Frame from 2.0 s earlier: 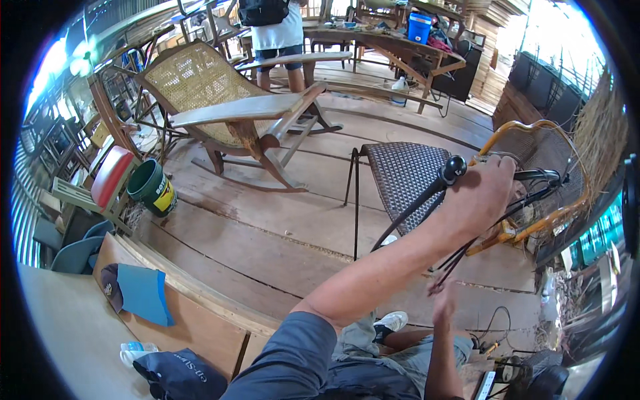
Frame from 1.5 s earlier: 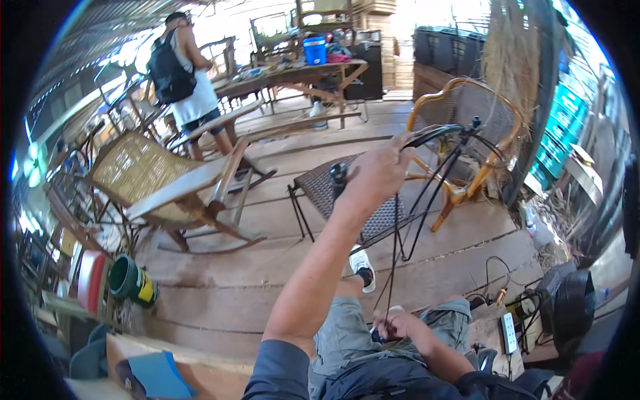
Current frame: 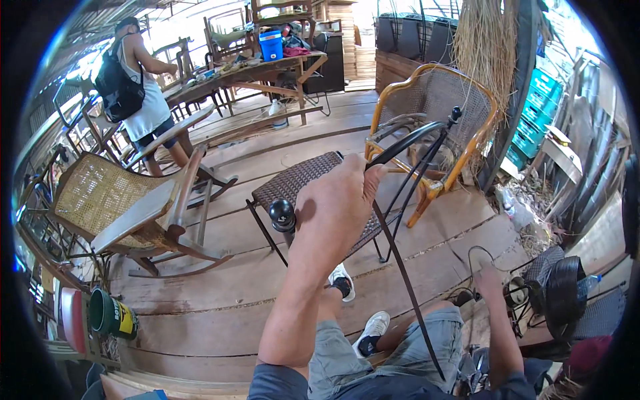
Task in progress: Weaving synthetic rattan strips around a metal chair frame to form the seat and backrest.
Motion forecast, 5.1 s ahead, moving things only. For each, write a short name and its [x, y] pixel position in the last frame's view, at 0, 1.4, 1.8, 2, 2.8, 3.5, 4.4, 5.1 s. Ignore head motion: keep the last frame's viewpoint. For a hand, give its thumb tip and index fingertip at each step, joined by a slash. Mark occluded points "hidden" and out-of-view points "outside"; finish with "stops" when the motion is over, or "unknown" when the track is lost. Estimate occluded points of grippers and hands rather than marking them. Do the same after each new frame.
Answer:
dark brown synthetic rattan strip: [405, 280] [343, 207] [343, 207] [386, 205] [359, 169] [359, 150] [429, 170] [378, 178]
black metal chair with woven seat: [345, 195] [392, 202] [383, 196] [386, 210] [364, 222] [368, 219] [354, 223] [378, 216]
left hand: [380, 170]/[359, 177] [339, 171]/[330, 176] [314, 161]/[312, 148] [334, 166]/[331, 147] [358, 167]/[346, 154] [366, 160]/[360, 153] [377, 154]/[367, 177] [380, 154]/[371, 168]
right hand: [477, 276]/[481, 268] [371, 214]/[376, 193] [358, 227]/[359, 223] [395, 240]/[399, 232] [372, 175]/[379, 166] [367, 142]/[373, 140] [502, 218]/[502, 204] [381, 200]/[400, 163]

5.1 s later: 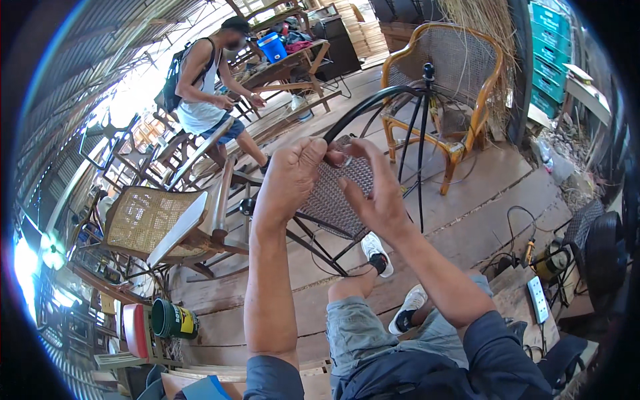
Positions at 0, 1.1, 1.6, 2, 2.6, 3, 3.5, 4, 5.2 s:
dark brown synthetic rattan strip: [338, 160] [326, 120] [359, 172] [332, 111] [455, 144] [459, 168] [353, 158] [367, 138] [413, 187]
black metal chair with woven seat: [345, 195] [347, 195] [331, 201] [332, 199] [298, 198] [293, 198] [310, 211] [302, 215] [292, 207]
left hand: [327, 140]/[335, 152] [334, 143]/[320, 130] [338, 133]/[340, 150] [357, 140]/[340, 126] [358, 133]/[344, 130] [355, 132]/[345, 136] [337, 140]/[333, 153] [336, 141]/[327, 152] [338, 138]/[327, 139]
right hand: [347, 179]/[357, 141] [332, 111]/[338, 102] [369, 185]/[370, 171] [332, 101]/[340, 83] [534, 264]/[528, 267] [571, 207]/[581, 195] [344, 173]/[340, 158] [419, 150]/[393, 143] [472, 250]/[475, 242]

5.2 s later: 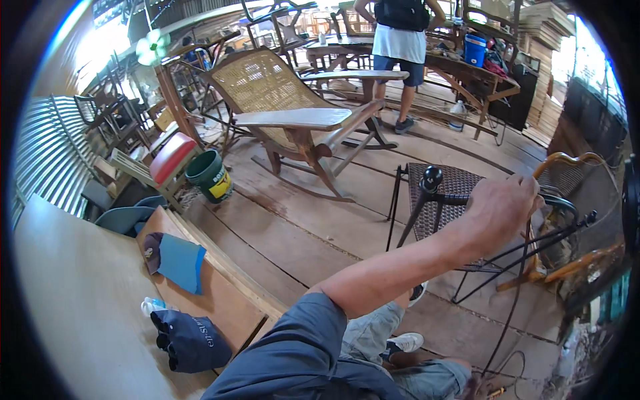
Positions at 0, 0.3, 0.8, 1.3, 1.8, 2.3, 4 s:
dark brown synthetic rattan strip: [520, 280] [516, 297] [563, 199] [536, 239] [555, 225] [565, 207] [537, 238]
black metal chair with woven seat: [455, 210] [447, 221] [446, 216] [454, 225] [455, 225] [456, 217] [456, 228]
left hand: [535, 205]/[526, 195] [542, 205]/[532, 196] [542, 209]/[537, 191] [544, 209]/[533, 209] [543, 209]/[537, 199] [542, 214]/[541, 203] [551, 211]/[537, 210]
right hand: [490, 358]/[495, 354] [515, 334]/[518, 330] [570, 186]/[570, 172] [543, 249]/[546, 234] [550, 234]/[557, 219] [586, 202]/[593, 185] [525, 239]/[528, 222]

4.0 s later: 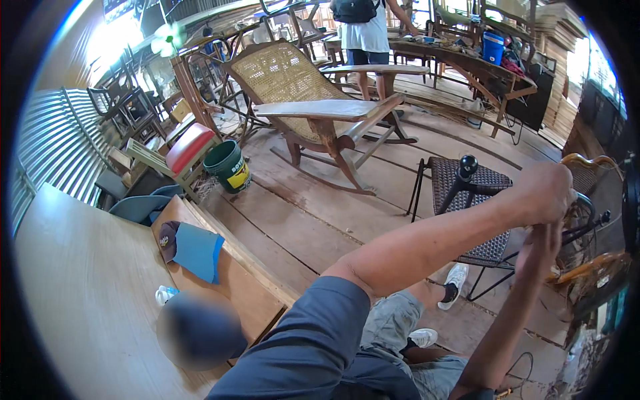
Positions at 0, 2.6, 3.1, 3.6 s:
black metal chair with woven seat: [480, 215] [483, 211] [484, 211] [500, 211]
left hand: [569, 201]/[555, 200] [569, 207]/[571, 192] [571, 217]/[571, 204] [580, 217]/[579, 212]

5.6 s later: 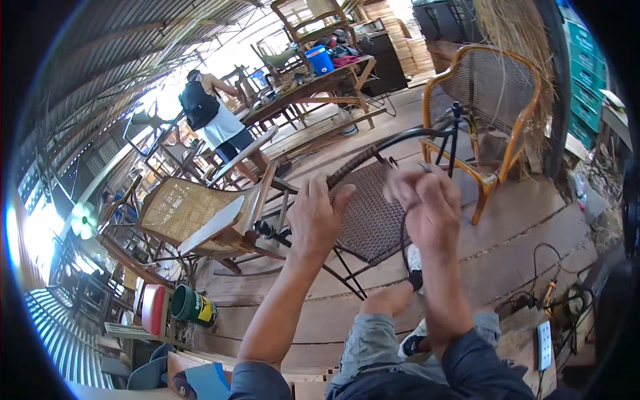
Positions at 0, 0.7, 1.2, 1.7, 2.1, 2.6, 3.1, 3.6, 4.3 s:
dark brown synthetic rattan strip: [403, 225] [393, 263] [373, 153] [378, 187] [378, 133] [407, 183] [387, 148] [398, 186] [445, 198]
black metal chair with woven seat: [370, 215] [370, 221] [381, 235] [365, 246] [395, 240] [383, 237] [384, 238] [384, 240] [386, 243]
left hand: [349, 189]/[324, 177] [381, 157]/[362, 159] [377, 184]/[366, 160] [380, 158]/[379, 176] [383, 174]/[374, 149] [385, 163]/[380, 171] [386, 143]/[374, 157] [376, 155]/[362, 151] [396, 156]/[381, 147]
right hand: [425, 186]/[394, 196] [428, 208]/[406, 224] [434, 102]/[437, 98] [385, 211]/[386, 207] [381, 104]/[389, 98] [441, 214]/[467, 202] unknown

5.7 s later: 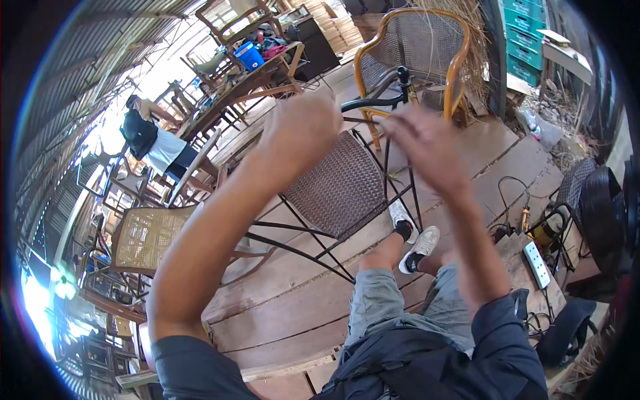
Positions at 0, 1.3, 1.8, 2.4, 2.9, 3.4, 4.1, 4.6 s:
dark brown synthetic rattan strip: [360, 121] [366, 123] [363, 89] [374, 79] [382, 140] [375, 150] [336, 83] [353, 65]
black metal chair with woven seat: [338, 185] [334, 189] [325, 189] [345, 190] [331, 187] [350, 175] [356, 172] [361, 168]
left hand: [343, 107]/[319, 111] [354, 103]/[345, 116] [362, 83]/[351, 98] [357, 101]/[346, 110] [362, 102]/[348, 113] [346, 98]/[327, 113] [346, 115]/[333, 96] [377, 102]/[366, 83]
right hand: [386, 122]/[389, 125] [360, 129]/[360, 123] [538, 157]/[518, 119] [395, 86]/[396, 75] [392, 161]/[392, 157] [399, 196]/[393, 191] [357, 17]/[365, 8] [363, 57]/[364, 51]

